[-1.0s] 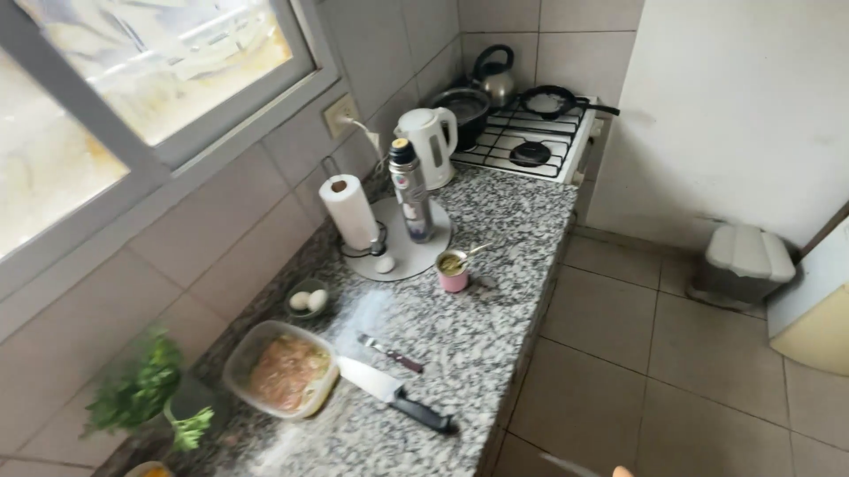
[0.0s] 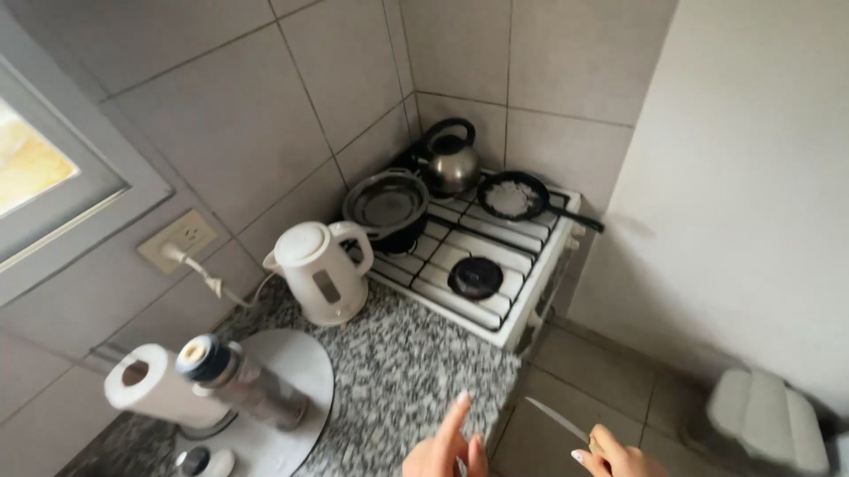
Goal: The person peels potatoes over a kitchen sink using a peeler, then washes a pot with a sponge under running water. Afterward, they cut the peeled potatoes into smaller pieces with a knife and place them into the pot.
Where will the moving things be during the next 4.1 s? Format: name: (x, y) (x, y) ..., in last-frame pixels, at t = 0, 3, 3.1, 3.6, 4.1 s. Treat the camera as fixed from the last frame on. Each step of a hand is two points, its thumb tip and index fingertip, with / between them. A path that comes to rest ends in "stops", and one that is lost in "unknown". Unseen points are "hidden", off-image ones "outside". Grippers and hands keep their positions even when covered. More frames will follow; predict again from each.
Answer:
right hand: (579, 434)/(603, 442) outside outside unknown

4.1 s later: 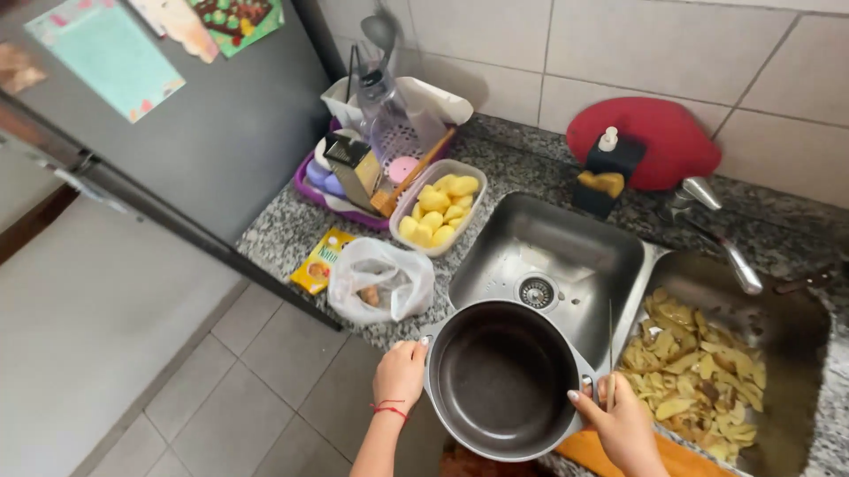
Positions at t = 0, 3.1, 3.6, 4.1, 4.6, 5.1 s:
dark metal cooking pot: (504, 379) (571, 182) stops
yellow sponge: (601, 183) (605, 181) (620, 172) (615, 165) (600, 175) (547, 207)
left hand: (420, 344)/(420, 368) (526, 280)/(518, 249) (592, 159)/(609, 133) (593, 138)/(620, 123) (591, 154)/(590, 146) (533, 155)/(533, 157)
right hand: (573, 396)/(609, 408) (619, 198)/(630, 175) (622, 149)/(628, 155) (624, 145)/(629, 151) (605, 155)/(608, 156) (556, 189)/(556, 191)

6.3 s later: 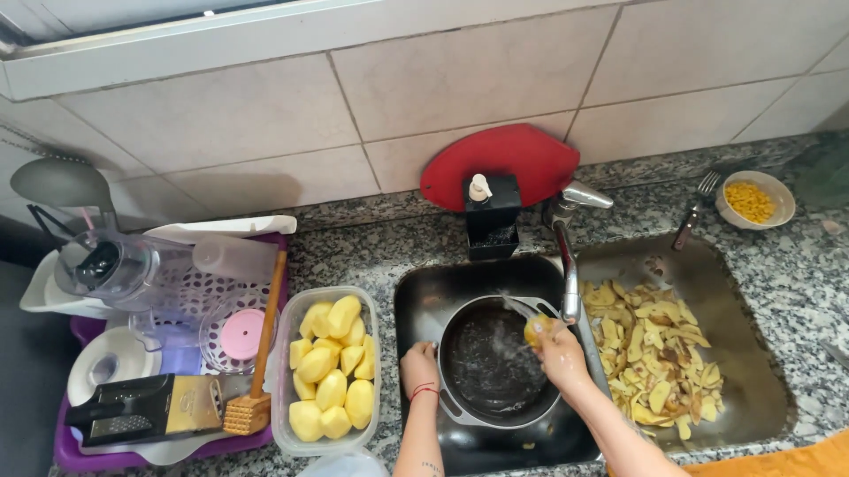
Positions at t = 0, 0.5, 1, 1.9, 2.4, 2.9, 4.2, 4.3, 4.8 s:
dark metal cooking pot: (499, 360) (502, 362) (508, 361) (497, 360) (493, 358) (490, 357) (487, 381) (486, 379) (483, 372)
yellow sponge: (536, 330) hidden hidden hidden (487, 404) (470, 401) (450, 356) (477, 331) (519, 369)
chrome faucet spout: (568, 269) (564, 270) (504, 236) stops
left hand: (432, 345)/(435, 345) (438, 317)/(443, 310) (464, 298)/(463, 299) (441, 397)/(429, 367) (441, 399)/(437, 380) (451, 394)/(437, 381) (432, 419)/(413, 367) (435, 418)/(414, 368) (438, 410)/(422, 364)
right hand: (538, 324)/(532, 327) (566, 322)/(576, 331) (493, 271)/(499, 278) (494, 394)/(491, 399) (489, 404)/(493, 403) (474, 404)/(481, 397) (461, 354)/(459, 346) (470, 337)/(482, 331) (522, 392)/(524, 392)

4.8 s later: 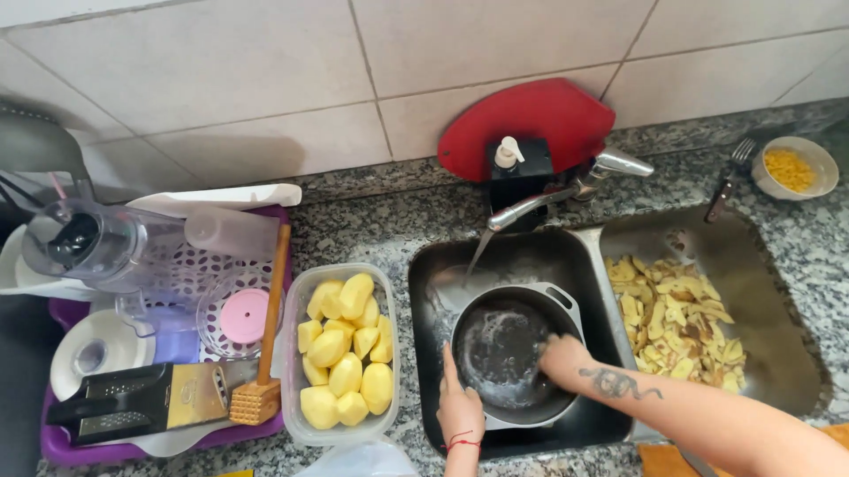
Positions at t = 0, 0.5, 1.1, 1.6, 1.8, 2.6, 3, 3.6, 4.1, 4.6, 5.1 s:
dark metal cooking pot: (517, 355) (520, 362) (518, 360) (521, 347) (520, 350) (538, 328) (520, 323) (550, 331) (521, 354) (577, 367) (546, 357)
yellow sponge: (544, 348) (531, 301) (486, 313) (489, 386) (508, 386) (613, 386) (685, 386) stops
left hand: (463, 394)/(444, 345) (457, 393)/(449, 341) (460, 385)/(444, 348) (460, 369)/(448, 339) (468, 375)/(456, 369) (490, 304)/(487, 348) (521, 304)/(511, 348) (508, 297)/(498, 352) (421, 343)/(428, 375) (607, 469)/(550, 411) (501, 311)/(505, 325)
right hand: (546, 372)/(547, 372) (534, 333)/(534, 330) (485, 310)/(494, 301) (492, 388)/(487, 387) (482, 367)/(477, 365) (501, 378)/(518, 391) (553, 326)/(571, 315) (609, 295)/(605, 255) (585, 325)/(574, 288) (619, 319)/(591, 297) (520, 290)/(513, 272)

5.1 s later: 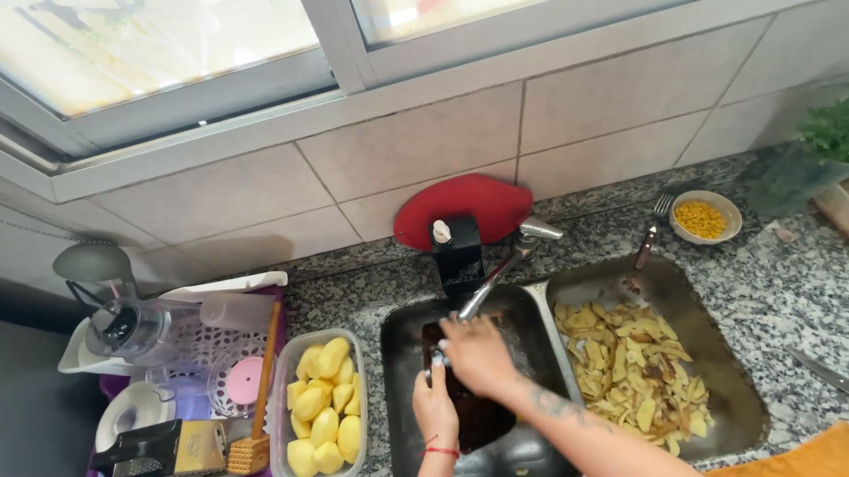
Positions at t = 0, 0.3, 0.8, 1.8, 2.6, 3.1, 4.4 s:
dark metal cooking pot: (474, 397) (479, 396) (459, 372) (485, 411) (466, 368) (492, 377) (429, 373)
left hand: (435, 360)/(445, 372) (442, 344)/(453, 372) (411, 393)/(432, 379) (446, 365)/(455, 385) (541, 435)/(521, 386) (482, 445)/(497, 401) (447, 453)/(458, 440)
right hand: (445, 341)/(445, 326) (439, 320)/(448, 334) (514, 338)/(514, 331) (445, 334)/(451, 340) (514, 367)/(512, 324) (536, 362)/(522, 309) (467, 330)/(470, 328)

